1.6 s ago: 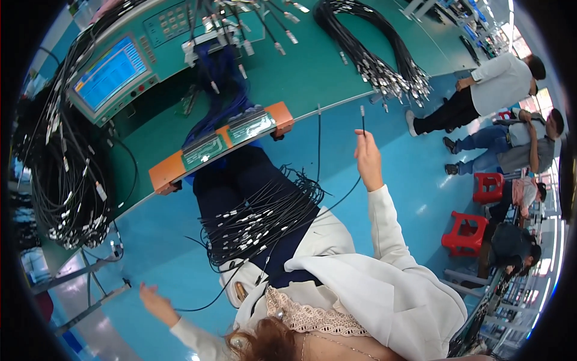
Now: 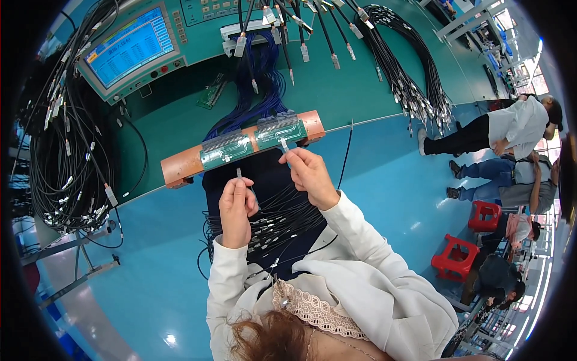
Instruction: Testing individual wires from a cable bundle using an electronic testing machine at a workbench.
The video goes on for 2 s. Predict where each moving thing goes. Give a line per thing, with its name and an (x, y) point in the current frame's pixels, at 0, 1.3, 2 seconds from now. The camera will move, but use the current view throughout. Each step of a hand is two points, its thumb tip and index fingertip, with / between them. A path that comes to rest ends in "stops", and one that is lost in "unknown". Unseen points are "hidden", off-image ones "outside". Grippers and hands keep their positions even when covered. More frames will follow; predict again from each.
black cable with metal connectors: (296, 259) (284, 260) (290, 255)
left hand: (240, 182)/(251, 184) (235, 173)/(245, 174) (237, 170)/(243, 171)

